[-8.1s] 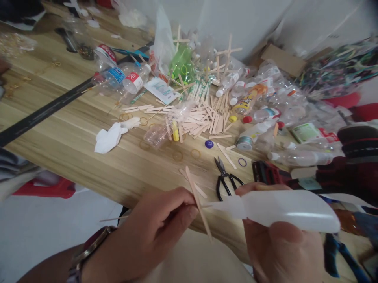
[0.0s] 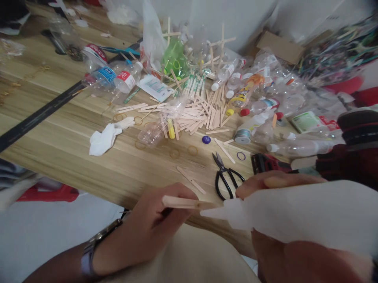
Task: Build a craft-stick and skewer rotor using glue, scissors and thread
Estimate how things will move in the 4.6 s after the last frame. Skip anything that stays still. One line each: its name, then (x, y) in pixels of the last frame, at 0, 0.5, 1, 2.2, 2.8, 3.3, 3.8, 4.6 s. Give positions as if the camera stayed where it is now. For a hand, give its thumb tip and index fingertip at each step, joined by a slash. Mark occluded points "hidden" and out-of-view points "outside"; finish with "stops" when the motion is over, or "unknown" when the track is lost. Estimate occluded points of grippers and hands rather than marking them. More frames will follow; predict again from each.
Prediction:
small white glue bottle: hidden (299, 219) hidden (260, 185) (215, 156) (213, 156) stops
wooden craft stick with hole: (192, 204) (188, 214) (189, 213) (182, 192) (174, 186) (163, 184) (176, 199) (208, 195)
wooden craft stick with hole: (191, 180) (191, 180) (191, 180) (191, 180) (191, 180) (191, 180) (187, 177) (214, 174)
left hand: (191, 202)/(192, 218) (184, 209)/(195, 214) (185, 209)/(196, 215) (187, 189)/(176, 209) (176, 182)/(165, 198) (164, 182)/(159, 197) (176, 196)/(169, 212) (204, 191)/(206, 197)

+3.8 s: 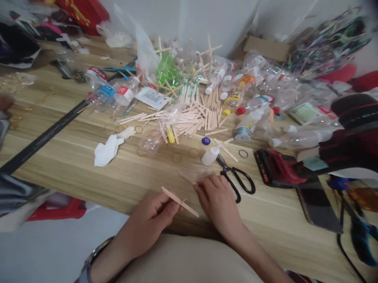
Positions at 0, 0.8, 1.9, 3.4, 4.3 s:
wooden craft stick with hole: (180, 202) (212, 195) (212, 209) (201, 209) (200, 212)
wooden craft stick with hole: (190, 180) (216, 173) (204, 184) (207, 225) (211, 231)
left hand: (180, 199)/(175, 216) (207, 191)/(211, 197) (202, 199)/(206, 206) (204, 212)/(198, 227) (213, 216)/(200, 227)
right hand: (198, 184)/(200, 188) (229, 189)/(227, 191) (213, 204)/(214, 210) (209, 221)/(213, 225) (208, 228)/(211, 231)

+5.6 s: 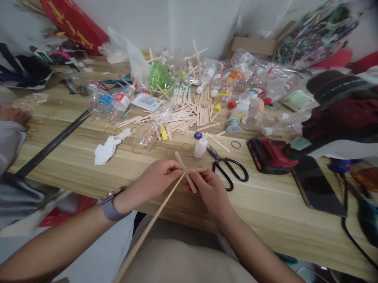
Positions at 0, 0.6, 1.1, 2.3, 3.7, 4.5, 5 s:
wooden craft stick with hole: (190, 172) (187, 172) (185, 174) (184, 174) (190, 159) (190, 161) (185, 165)
wooden craft stick with hole: (185, 172) (183, 175) (180, 176) (180, 175) (195, 157) (195, 157) (192, 162)
long bamboo skewer: (155, 219) (121, 187) (116, 160) (125, 112) (130, 197) (158, 196) (157, 200)
left hand: (183, 170)/(184, 177) (184, 174)/(179, 185) (185, 176)/(175, 184) (185, 176)/(177, 181) (163, 166)/(165, 181) (180, 177)/(183, 198) (182, 176)/(184, 193)
right hand: (188, 168)/(187, 175) (183, 171)/(183, 179) (183, 174)/(184, 175) (184, 174)/(181, 175) (196, 167)/(190, 167) (196, 167)/(189, 168) (194, 172)/(187, 169)

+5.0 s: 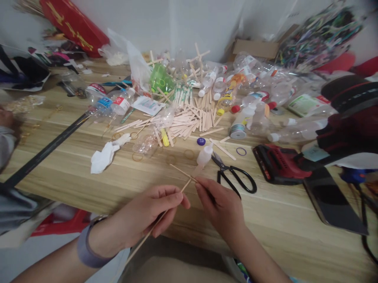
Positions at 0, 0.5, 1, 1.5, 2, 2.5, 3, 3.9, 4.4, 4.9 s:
wooden craft stick with hole: (189, 176) (190, 177) (190, 177) (197, 168) (195, 169) (195, 173) (195, 180) (190, 188) (189, 177) (189, 151)
wooden craft stick with hole: (197, 172) (199, 177) (199, 172) (204, 165) (203, 166) (197, 176) (195, 178) (188, 189) (183, 179) (183, 153)
long bamboo skewer: (158, 220) (158, 224) (159, 225) (165, 218) (172, 224) (187, 229) (175, 227) (213, 98) (193, 81) (186, 63)
left hand: (187, 191)/(189, 210) (191, 189)/(186, 182) (195, 185)/(193, 181) (203, 175)/(201, 176) (199, 172)/(198, 178) (200, 175)/(198, 179) (197, 180)/(194, 181) (195, 190)/(191, 189) (189, 179)/(184, 178) (187, 152)/(183, 153)
right hand: (199, 184)/(191, 181) (201, 187)/(192, 185) (200, 186)/(190, 183) (203, 176)/(198, 175) (202, 176)/(198, 178) (199, 178)/(197, 182) (196, 180)/(194, 184) (190, 187)/(193, 192) (190, 178)/(192, 177) (201, 162)/(206, 156)

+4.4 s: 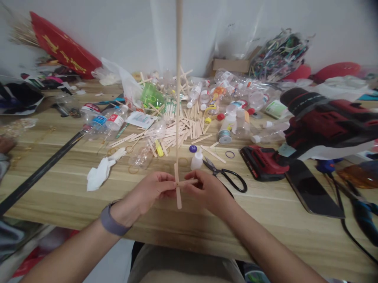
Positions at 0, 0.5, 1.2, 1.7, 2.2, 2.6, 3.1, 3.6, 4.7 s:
small white glue bottle: (197, 160) (197, 159) (208, 173) (210, 172) (210, 172) (205, 169) (203, 167) (197, 164) (196, 164)
wooden craft stick with hole: (183, 183) (181, 159) (182, 164) (182, 165) (182, 166) (181, 167) (180, 168) (180, 169) (180, 171)
wooden craft stick with hole: (178, 186) (176, 161) (178, 165) (178, 166) (179, 167) (179, 169) (178, 168) (178, 170) (179, 172)
long bamboo skewer: (178, 98) (171, 84) (221, 106) (219, 113) (220, 116) (194, 107) (191, 107) (192, 109) (189, 109)
left hand: (183, 185)/(178, 185) (180, 160)/(176, 161) (178, 166)/(180, 166) (179, 168)/(180, 167) (178, 169)/(181, 168) (179, 170)/(181, 169) (179, 170)/(182, 170) (179, 170)/(182, 173) (180, 172)/(181, 176)
right hand: (185, 184)/(187, 183) (194, 168)/(198, 162) (206, 181)/(208, 172) (207, 175)/(213, 169) (208, 175)/(213, 168) (203, 173)/(209, 166) (200, 170)/(206, 163) (193, 168)/(198, 161) (189, 166)/(204, 165)

